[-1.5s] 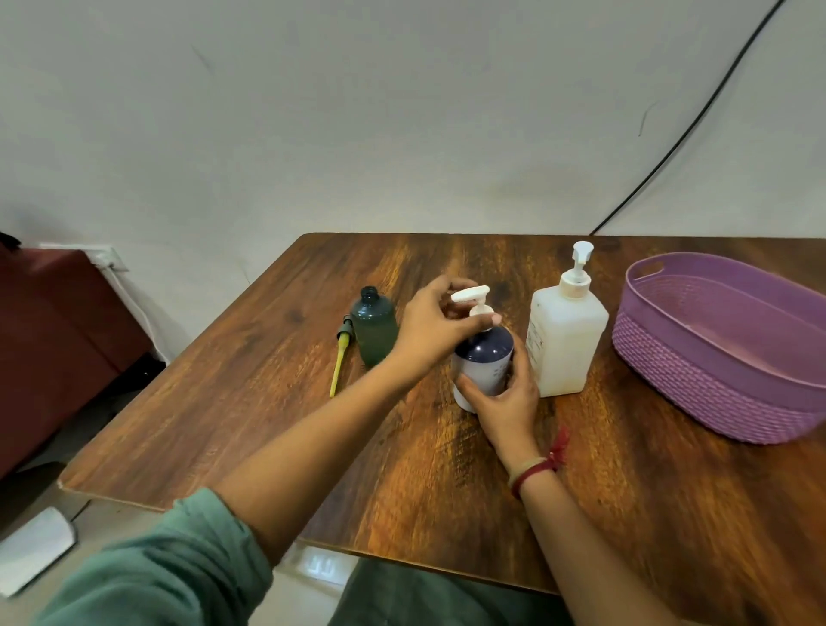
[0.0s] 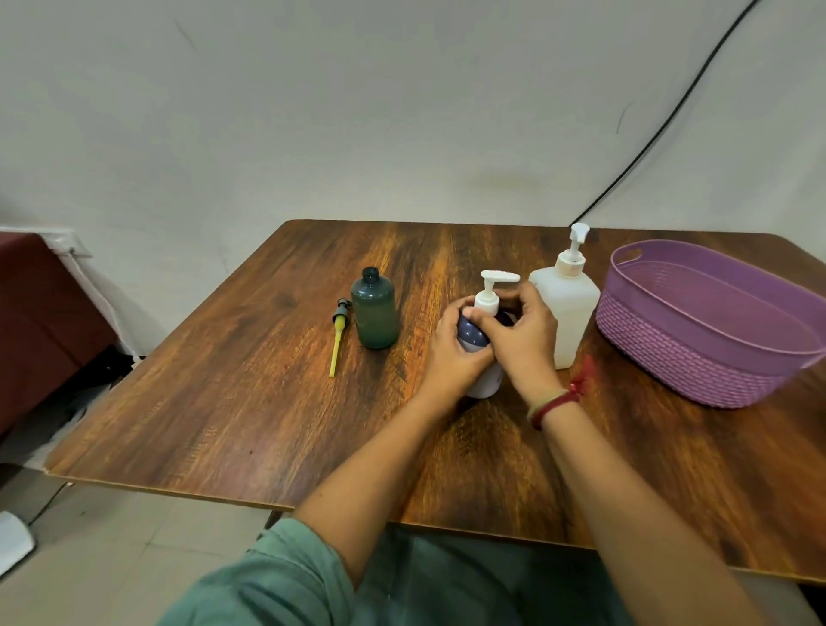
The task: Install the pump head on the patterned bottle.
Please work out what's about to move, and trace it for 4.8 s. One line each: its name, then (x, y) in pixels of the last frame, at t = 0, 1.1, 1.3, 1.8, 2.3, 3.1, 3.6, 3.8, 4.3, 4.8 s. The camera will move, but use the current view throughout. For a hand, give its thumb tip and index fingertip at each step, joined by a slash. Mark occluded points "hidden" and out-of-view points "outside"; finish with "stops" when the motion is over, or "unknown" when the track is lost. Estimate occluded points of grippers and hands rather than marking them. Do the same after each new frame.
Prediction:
left hand: (505, 337)/(482, 300) (506, 340)/(479, 300) (505, 340)/(479, 302) (509, 335)/(482, 299) (510, 338)/(482, 300) (511, 341)/(484, 305) (513, 342)/(482, 305) (512, 340)/(484, 304) (505, 338)/(478, 306) (496, 345)/(447, 295)
right hand: (469, 308)/(492, 296) (490, 327)/(499, 283) (507, 325)/(508, 296) (476, 306)/(479, 289) (481, 308)/(470, 288) (467, 299)/(491, 311) (467, 288)/(498, 309) (465, 302)/(496, 319) (465, 295)/(500, 318) (475, 341)/(505, 309)

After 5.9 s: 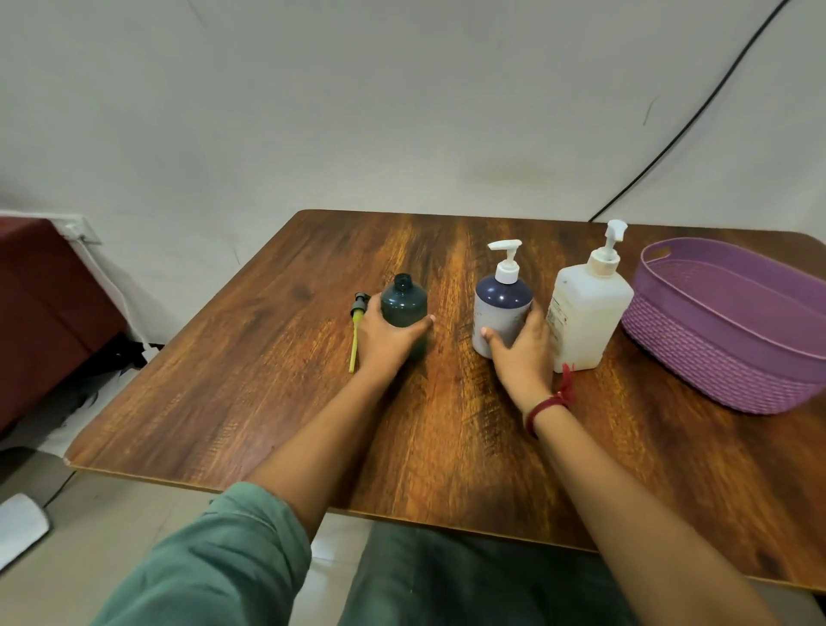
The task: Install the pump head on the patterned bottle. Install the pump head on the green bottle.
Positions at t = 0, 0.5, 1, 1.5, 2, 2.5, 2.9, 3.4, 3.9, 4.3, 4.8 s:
green bottle: (405, 316) (444, 346) (446, 349) stops
green pump head with yellow tube: (359, 307) (359, 307) (363, 303) (362, 290) (397, 223) (424, 216) (449, 283) (448, 302) stops
left hand: (434, 315)/(399, 290) (475, 360)/(440, 321) (385, 297)/(342, 295) (371, 283)/(367, 294) (408, 220)/(403, 239) (438, 225)/(425, 218) (464, 300)/(450, 277) (456, 317)/(452, 301) (451, 307)/(447, 302) (442, 308)/(438, 297) (456, 308)/(439, 295)
right hand: (488, 326)/(537, 294) (435, 384)/(461, 319) (421, 374)/(455, 323) (423, 373)/(456, 322) (425, 378)/(454, 326) (425, 378)/(455, 323) (428, 378)/(456, 320) (435, 380)/(455, 326) stops

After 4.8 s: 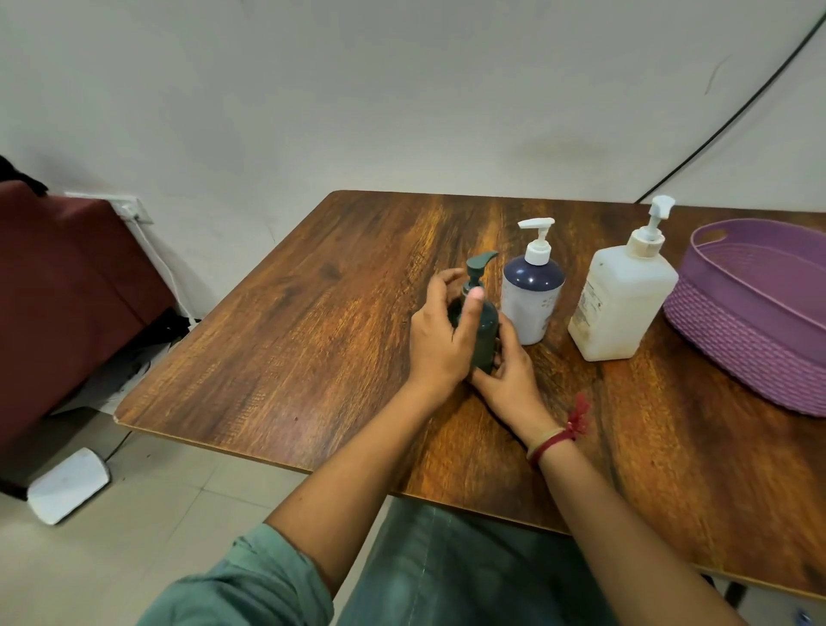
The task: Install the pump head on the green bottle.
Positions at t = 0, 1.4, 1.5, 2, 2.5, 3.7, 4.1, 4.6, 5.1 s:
left hand: (479, 287)/(463, 275) (480, 292)/(463, 281) (495, 288)/(461, 277) (488, 289)/(469, 285) (491, 292)/(474, 288) (509, 310)/(511, 312) (520, 286)/(497, 308) (508, 304)/(503, 312) (488, 301)/(467, 295)
right hand: (459, 364)/(482, 309) (459, 354)/(481, 306) (457, 357)/(481, 306) (459, 357)/(483, 306) (461, 364)/(485, 307) (446, 356)/(496, 302) (446, 361)/(483, 307) (443, 356)/(485, 319) (456, 363)/(477, 316)

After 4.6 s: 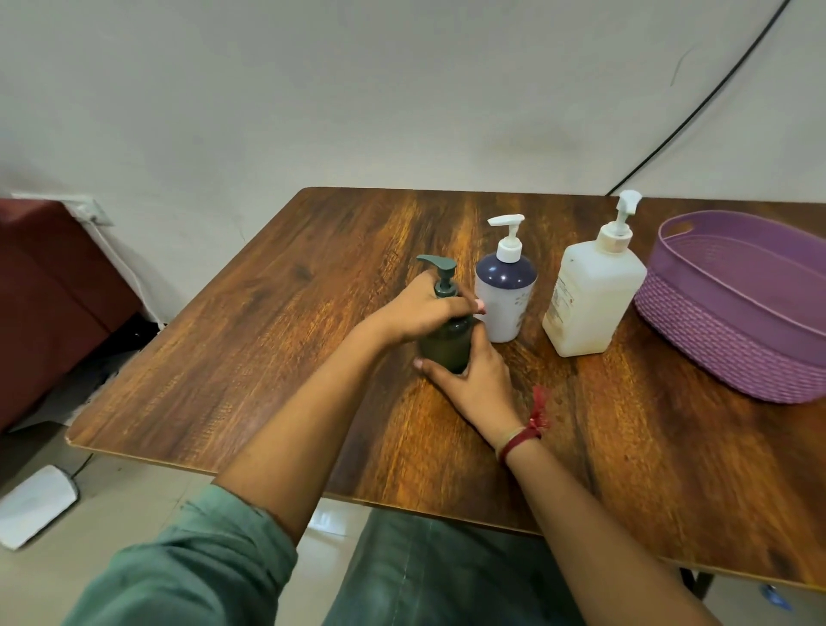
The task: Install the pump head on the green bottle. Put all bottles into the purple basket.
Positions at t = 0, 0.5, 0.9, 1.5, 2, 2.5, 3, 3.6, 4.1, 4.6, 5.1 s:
green bottle: (445, 336) (445, 336) (445, 335) (446, 333) (427, 311) (423, 309) (425, 307) (425, 315) stops
green pump head with yellow tube: (445, 279) (443, 282) (443, 280) (444, 278) (424, 262) stops
white square pump bottle: (594, 296) (594, 296) (594, 296) (594, 296) (594, 296) (579, 293) (556, 280) stops
purple basket: (741, 305) (741, 305) (741, 305) (741, 305) (741, 305) (741, 305) (741, 305) (741, 305) (797, 343) (741, 410) (627, 385)
left hand: (480, 303)/(476, 311) (460, 301)/(439, 296) (459, 298)/(451, 288) (481, 336)/(437, 294) (465, 311)/(415, 277) (459, 313)/(411, 271) (458, 310)/(408, 268) (541, 323)/(500, 259) (556, 335)/(542, 294) (639, 428)/(604, 373) (582, 421)/(535, 390)
right hand: (417, 359)/(458, 318) (430, 365)/(451, 316) (433, 365)/(454, 314) (438, 363)/(453, 317) (579, 326)/(643, 304) (545, 318)/(598, 291) (518, 299)/(581, 276) (664, 274)/(713, 235) (723, 348)/(732, 341) (707, 490)/(695, 468) (585, 243)/(598, 208)

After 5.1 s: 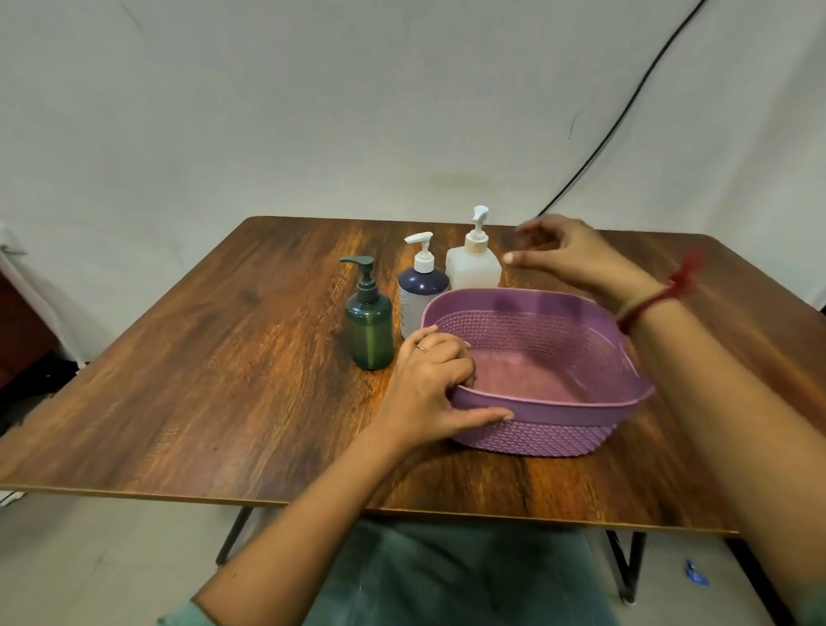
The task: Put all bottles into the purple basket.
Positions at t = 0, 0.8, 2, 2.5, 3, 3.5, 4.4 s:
navy bottle with patterned label: (422, 303) (422, 303) (422, 303) (422, 303) (422, 303) (411, 303) (515, 336)
white pump head: (423, 252) (423, 252) (423, 252) (423, 252) (423, 252) (417, 248) (525, 272)
white square pump bottle: (472, 278) (507, 217) (587, 338) stops
left hand: (507, 407)/(469, 385) (516, 399)/(468, 384) (516, 393)/(470, 382) (512, 385)/(479, 361) (414, 317)/(389, 297) (395, 316)/(376, 297) (520, 333)/(498, 272)
right hand: (501, 260)/(511, 232) (495, 199)/(528, 161) (570, 307)/(608, 275) (590, 292)/(654, 252) (420, 278)/(445, 240) (414, 260)/(427, 255) (512, 292)/(513, 282)

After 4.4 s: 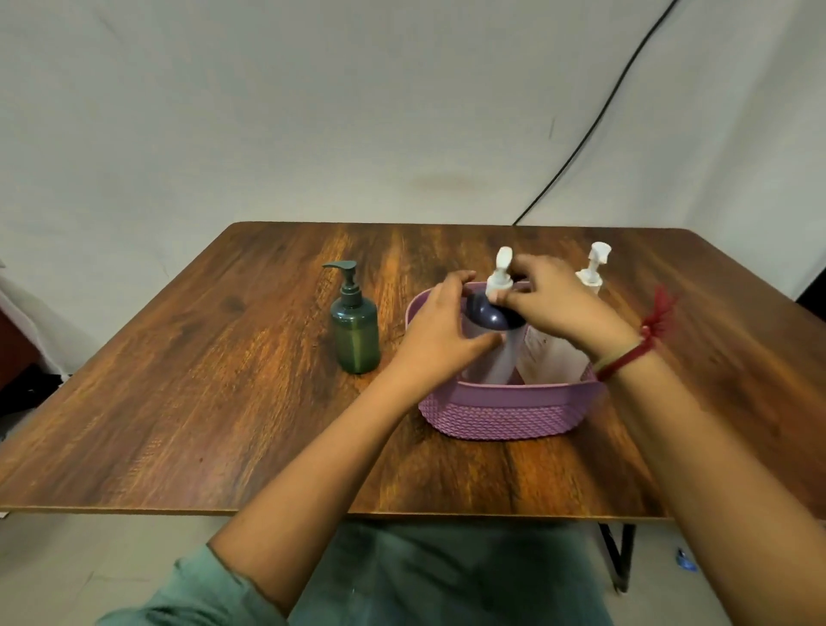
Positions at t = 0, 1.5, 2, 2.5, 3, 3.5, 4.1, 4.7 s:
navy bottle with patterned label: (492, 337) (505, 348) (505, 348) (501, 342) stops
white pump head: (501, 274) (507, 295) stops
green bottle: (355, 332) (355, 332) (355, 332) (355, 332) (352, 325) (338, 305) (438, 289) (453, 317)
green pump head with yellow tube: (348, 279) (348, 279) (348, 279) (348, 279) (348, 279) (322, 254) (432, 216) (454, 253)
left hand: (501, 332)/(478, 273) (530, 334)/(501, 288) (531, 283)/(521, 286) (529, 305)/(493, 262) (392, 332)/(317, 293) (378, 302)/(321, 276) (481, 292)/(425, 253) (474, 324)/(453, 264)
right hand: (492, 292)/(493, 282) (545, 309)/(583, 266) (602, 246)/(600, 238) (594, 264)/(626, 238) (400, 323)/(412, 277) (409, 318)/(419, 274) (426, 335)/(465, 244) (448, 336)/(483, 244)

